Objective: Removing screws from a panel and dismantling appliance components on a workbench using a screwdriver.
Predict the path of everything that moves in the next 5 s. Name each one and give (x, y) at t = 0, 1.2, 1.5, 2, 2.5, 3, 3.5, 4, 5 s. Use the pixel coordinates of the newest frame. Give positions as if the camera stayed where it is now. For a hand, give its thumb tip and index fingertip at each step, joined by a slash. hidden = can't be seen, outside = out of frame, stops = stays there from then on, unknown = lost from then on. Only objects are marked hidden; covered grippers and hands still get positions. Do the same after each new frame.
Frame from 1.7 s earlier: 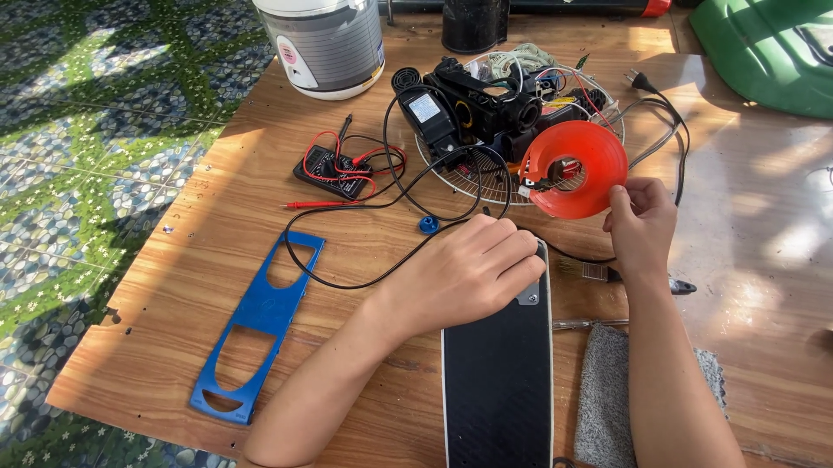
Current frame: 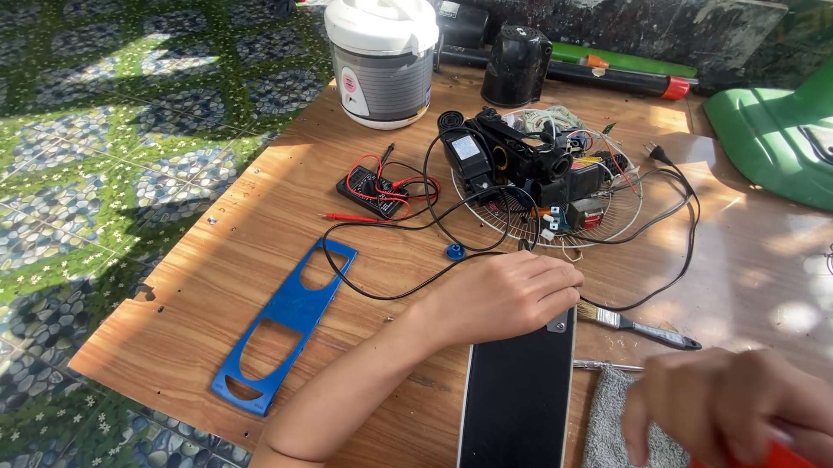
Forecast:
broken orange plastic ring: (768, 456) (529, 430) (536, 430) (537, 429) (536, 428) (535, 426) (538, 429) (542, 431) (631, 266)
left hand: (560, 290)/(561, 298) (552, 280)/(545, 298) (556, 289)/(563, 295) (548, 296)/(563, 296) (551, 294)/(567, 296) (557, 299)/(555, 300) (559, 286)/(562, 295) (460, 236)/(445, 246) (551, 285)/(536, 258)
right hand: (716, 406)/(700, 441) (489, 392)/(489, 406) (493, 391)/(496, 404) (492, 389)/(495, 400) (488, 387)/(492, 399) (489, 388)/(493, 400) (492, 387)/(496, 399) (496, 385)/(504, 397) (726, 255)/(731, 246)

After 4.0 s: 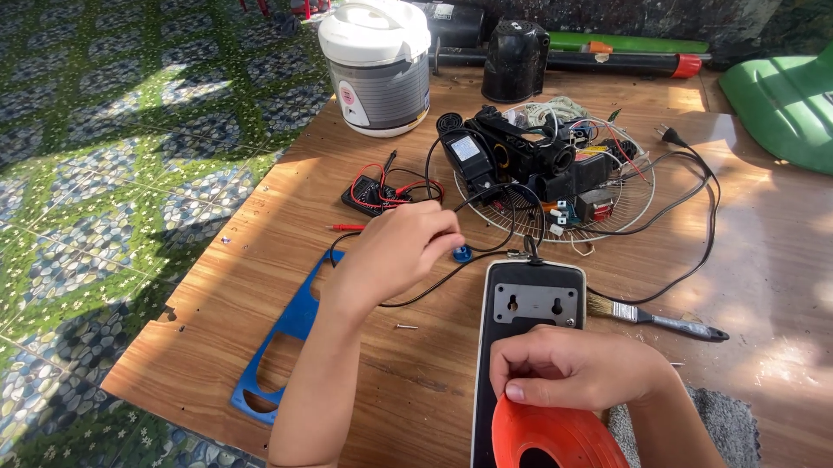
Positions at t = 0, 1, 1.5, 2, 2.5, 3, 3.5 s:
broken orange plastic ring: (553, 437) (632, 262) (606, 222) (578, 223) (582, 236) (616, 246) (617, 258)
left hand: (460, 242)/(446, 252) (545, 287)/(532, 260) (512, 232)/(500, 250) (515, 218)/(521, 214) (520, 226)/(530, 219) (531, 238)/(556, 216) (526, 254)/(558, 230)
right hand: (503, 391)/(513, 403) (737, 244)/(743, 233) (662, 235)/(670, 225) (635, 233)/(626, 217) (635, 228)/(615, 218) (652, 233)/(636, 224) (653, 243)/(630, 238)

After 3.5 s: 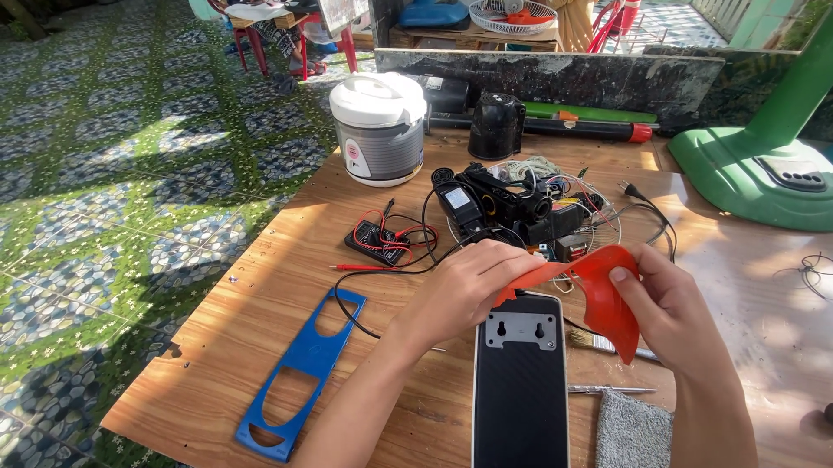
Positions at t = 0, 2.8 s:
broken orange plastic ring: (588, 283) (640, 310)
right hand: (616, 273)/(599, 269) (691, 295)/(671, 288)

